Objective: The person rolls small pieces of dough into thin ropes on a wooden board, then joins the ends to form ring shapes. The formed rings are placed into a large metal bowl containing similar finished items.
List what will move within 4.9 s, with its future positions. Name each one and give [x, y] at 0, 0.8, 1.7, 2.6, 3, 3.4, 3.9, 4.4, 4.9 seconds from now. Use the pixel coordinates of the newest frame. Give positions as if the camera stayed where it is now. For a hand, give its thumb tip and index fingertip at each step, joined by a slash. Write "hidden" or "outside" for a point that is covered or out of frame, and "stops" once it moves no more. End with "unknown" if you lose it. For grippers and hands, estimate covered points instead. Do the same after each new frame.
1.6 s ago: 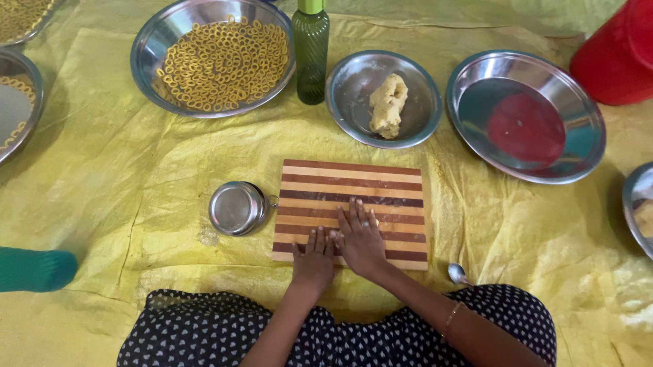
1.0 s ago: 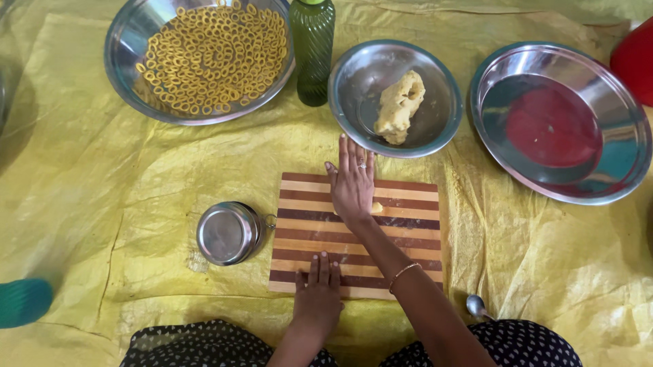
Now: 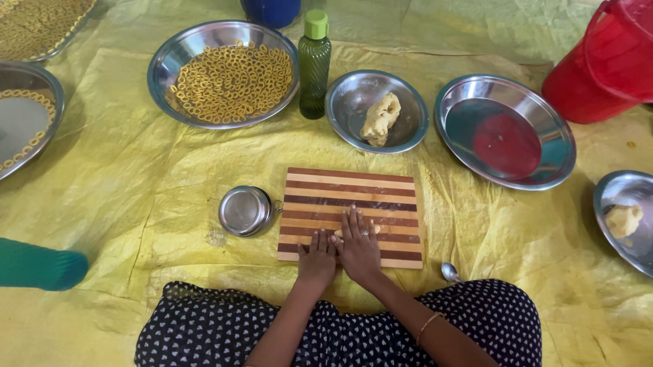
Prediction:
pale yellow dough rope: [357, 231] [361, 239] [354, 207] [354, 201] [360, 217] [364, 236] [371, 245] [367, 220] [363, 197]
left hand: [338, 262]/[332, 234] [334, 262]/[330, 234] [339, 261]/[331, 229] [342, 260]/[332, 229] [342, 259]/[333, 231] [342, 264]/[335, 234] [332, 261]/[317, 228] [318, 249]/[310, 229] [317, 248]/[310, 227]
right hand: [333, 237]/[347, 211] [357, 234]/[378, 216] [350, 178]/[369, 162] [342, 171]/[357, 154] [352, 201]/[368, 179] [363, 231]/[378, 205] [334, 267]/[341, 235] [326, 213]/[335, 188] [323, 165]/[336, 146]

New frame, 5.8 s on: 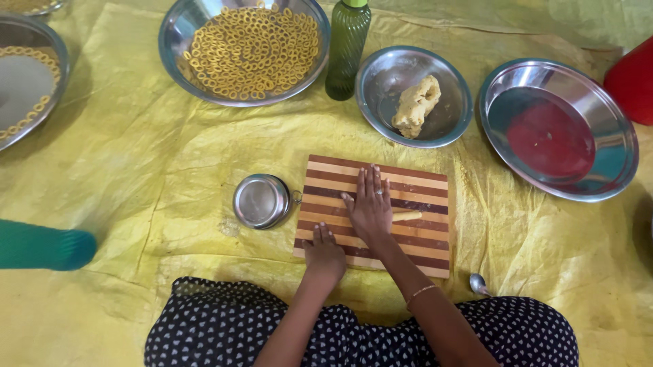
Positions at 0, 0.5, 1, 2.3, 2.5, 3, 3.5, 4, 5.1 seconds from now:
pale yellow dough rope: [392, 217] [394, 232] [389, 232] [387, 229] [388, 229] [387, 228] [386, 227] [386, 228] [381, 222]
right hand: [344, 193]/[364, 168] [343, 221]/[367, 192] [403, 234]/[420, 227] [409, 223]/[402, 220] [413, 223]/[403, 217] [412, 219]/[417, 228] [422, 211]/[417, 213] [376, 239]/[403, 204] [367, 230]/[380, 195]

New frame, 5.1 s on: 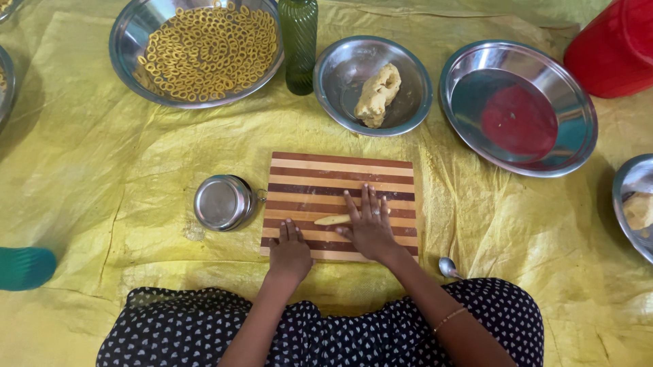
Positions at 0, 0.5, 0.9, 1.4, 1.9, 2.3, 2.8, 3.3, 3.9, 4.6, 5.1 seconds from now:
pale yellow dough rope: [350, 218] [348, 188] [346, 183] [350, 201] [356, 227] [354, 236] [359, 212] [361, 190] [359, 213] [353, 238] [353, 226]
left hand: [313, 259]/[295, 227] [314, 258]/[295, 225] [316, 262]/[295, 227] [317, 259]/[297, 227] [317, 261]/[298, 228] [301, 234]/[301, 215] [297, 223]/[302, 211] [316, 214]/[302, 204] [313, 218]/[307, 208] [316, 223]/[310, 213] [354, 305]/[380, 287]
right hand: [336, 227]/[348, 191] [331, 171]/[342, 145] [327, 157]/[337, 132] [335, 189]/[348, 163] [342, 237]/[359, 207] [306, 269]/[311, 230] [306, 208]/[317, 179] [326, 149]/[350, 133] [314, 207]/[335, 178] [306, 259]/[320, 219] [296, 243]/[324, 206]

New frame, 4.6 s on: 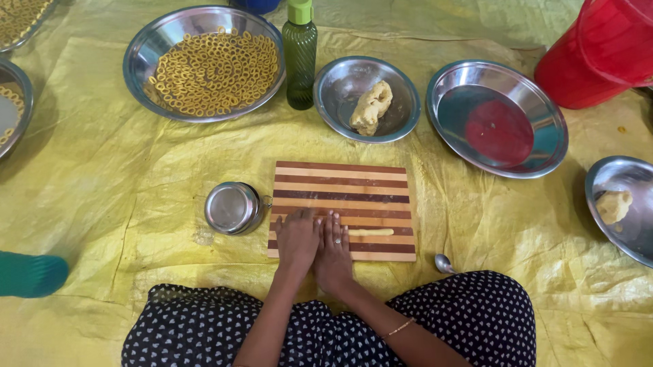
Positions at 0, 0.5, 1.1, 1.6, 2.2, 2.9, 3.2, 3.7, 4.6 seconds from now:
pale yellow dough rope: [352, 232] [350, 224] [350, 226] [346, 227] [347, 221] [349, 196] [348, 204] [353, 223] [352, 214]
left hand: [318, 219]/[312, 211] [357, 290]/[380, 272] [368, 308]/[393, 270] [376, 321]/[404, 284] [310, 256]/[293, 212] [309, 259]/[294, 217] [309, 258]/[295, 217] [313, 261]/[295, 220] [311, 255]/[296, 220]
right hand: [309, 253]/[321, 216] [298, 242]/[323, 207] [301, 251]/[321, 226] [293, 252]/[311, 220] [360, 205]/[373, 181] [371, 148]/[389, 137] [364, 166]/[380, 154] [371, 202]/[389, 182] [330, 195]/[343, 173]

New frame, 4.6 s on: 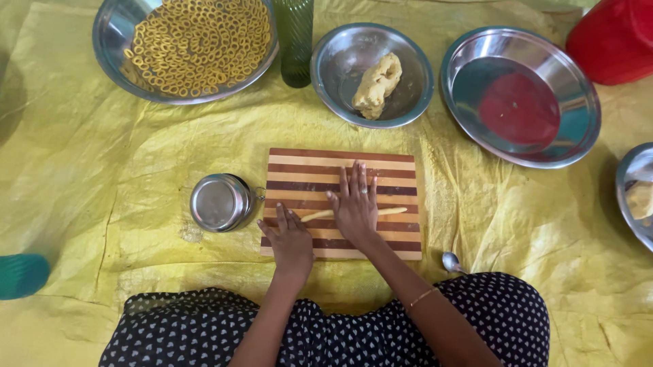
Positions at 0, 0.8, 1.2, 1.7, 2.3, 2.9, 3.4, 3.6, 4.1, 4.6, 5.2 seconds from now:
pale yellow dough rope: [353, 212] [351, 200] [352, 211] [357, 243] [363, 225] [365, 184] [364, 199] [364, 215] [362, 242] [365, 192] [363, 200]
left hand: [308, 255]/[291, 216] [303, 249]/[291, 213] [305, 257]/[291, 217] [314, 264]/[290, 219] [297, 243]/[288, 208] [300, 238]/[289, 207] [298, 241]/[288, 207] [296, 240]/[288, 209] [291, 234]/[289, 210] [297, 232]/[292, 206] [297, 229]/[294, 209]
right hand: [329, 191]/[344, 165] [324, 170]/[338, 145] [325, 189]/[340, 164] [329, 243]/[344, 212] [312, 221]/[326, 190] [325, 141]/[345, 118] [316, 173]/[335, 147] [314, 202]/[332, 173] [297, 261]/[304, 224] [301, 163]/[313, 137] [297, 180]/[311, 153]

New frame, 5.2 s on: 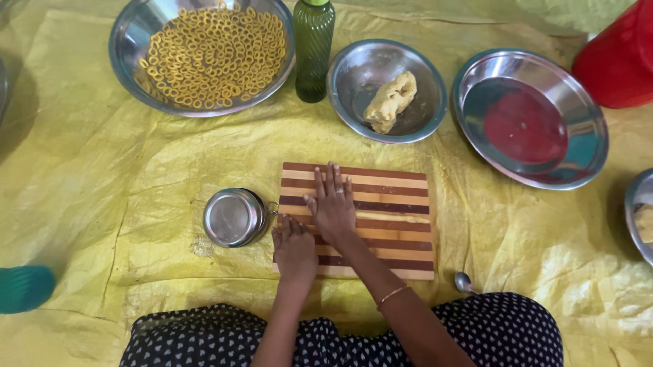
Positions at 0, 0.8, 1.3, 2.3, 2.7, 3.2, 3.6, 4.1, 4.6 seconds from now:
pale yellow dough rope: [369, 215] [358, 255] [365, 244] [324, 217] [282, 217] [274, 211] [286, 217] [376, 247] [379, 246]
short pale yellow dough rope: hidden hidden hidden [399, 237] [302, 216] [287, 212] stops
left hand: [304, 242]/[300, 222] [312, 251]/[320, 233] [356, 256]/[358, 240] [326, 220]/[325, 215] [276, 210]/[272, 203] [271, 206]/[270, 199] [282, 212]/[280, 204] [341, 245]/[328, 225] [326, 259]/[315, 223]
right hand: [305, 194]/[319, 167] [380, 269]/[381, 249] [370, 250]/[370, 244] [395, 220]/[394, 215] [307, 198]/[308, 196] [299, 195]/[304, 179] [299, 235]/[299, 230] [443, 215]/[437, 209] [333, 241]/[347, 210]

